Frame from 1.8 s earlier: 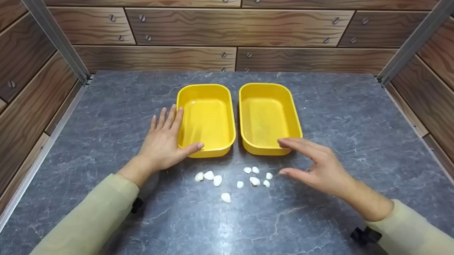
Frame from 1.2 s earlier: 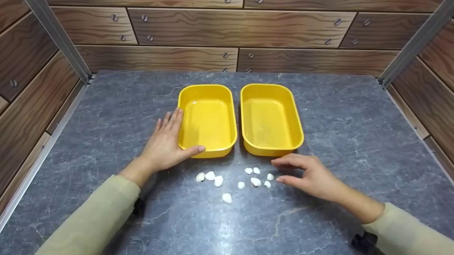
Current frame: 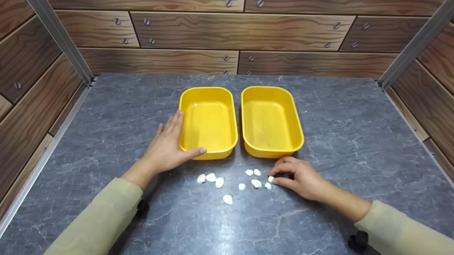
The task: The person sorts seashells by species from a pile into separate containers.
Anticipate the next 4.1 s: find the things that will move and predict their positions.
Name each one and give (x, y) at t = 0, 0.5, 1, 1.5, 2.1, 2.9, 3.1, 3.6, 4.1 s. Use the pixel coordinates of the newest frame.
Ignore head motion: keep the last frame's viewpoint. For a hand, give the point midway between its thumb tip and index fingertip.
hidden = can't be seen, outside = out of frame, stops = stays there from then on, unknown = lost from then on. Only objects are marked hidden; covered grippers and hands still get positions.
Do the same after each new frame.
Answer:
small white seashell: (271, 179) (271, 179) (271, 176) (263, 163) (231, 116) (208, 111) (203, 114) (191, 122) (191, 122)
right hand: (276, 181) (276, 181) (275, 179) (269, 167) (238, 121) (215, 114) (216, 113) (229, 111) (258, 138)

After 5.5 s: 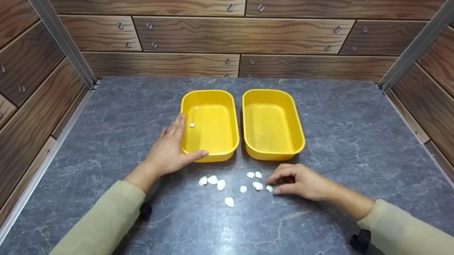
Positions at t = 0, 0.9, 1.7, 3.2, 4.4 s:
small white seashell: (270, 188) (269, 188) (270, 189) (271, 190) (251, 150)
right hand: (275, 189) (273, 190) (272, 190) (276, 192) (257, 156)

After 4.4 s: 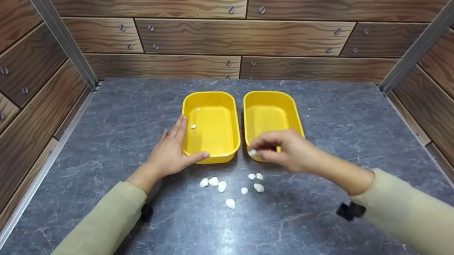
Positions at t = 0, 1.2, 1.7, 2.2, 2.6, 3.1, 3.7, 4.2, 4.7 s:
small white seashell: (253, 152) (212, 117) (207, 120) (192, 139) stops
right hand: (258, 158) (218, 121) (213, 124) (219, 121) (236, 130) (259, 167) (269, 182) (264, 179) (264, 179)

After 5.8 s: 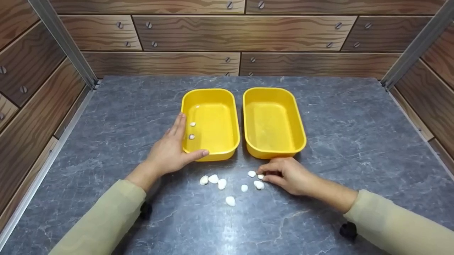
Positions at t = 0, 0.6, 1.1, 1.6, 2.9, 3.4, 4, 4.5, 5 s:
small white seashell: (260, 176) (262, 177) (265, 174) (264, 171) (215, 106) (209, 104) (198, 124) stops
right hand: (265, 178) (267, 178) (268, 178) (268, 175) (222, 110) (215, 108) (217, 106) (230, 124) (251, 161)

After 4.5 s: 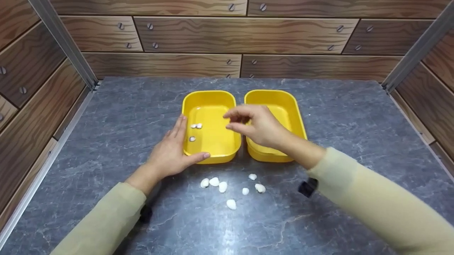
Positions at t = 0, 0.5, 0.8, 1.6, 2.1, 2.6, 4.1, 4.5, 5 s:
right hand: (232, 127) (252, 164) (257, 177) (259, 180) (257, 179) (257, 180) (261, 182) (262, 180) (263, 178)

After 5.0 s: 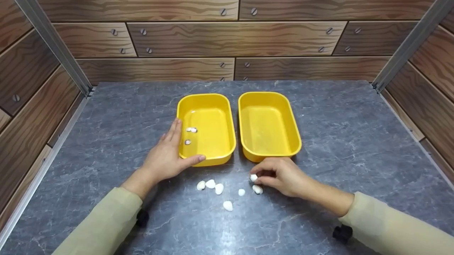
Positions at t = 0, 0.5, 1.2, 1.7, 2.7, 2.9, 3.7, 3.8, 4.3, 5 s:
small white seashell: (253, 178) (245, 151) (221, 121) (208, 116) (198, 130) stops
right hand: (259, 178) (250, 155) (227, 124) (215, 120) (215, 115) (216, 113) (240, 170) (242, 178) (248, 193) (248, 194)

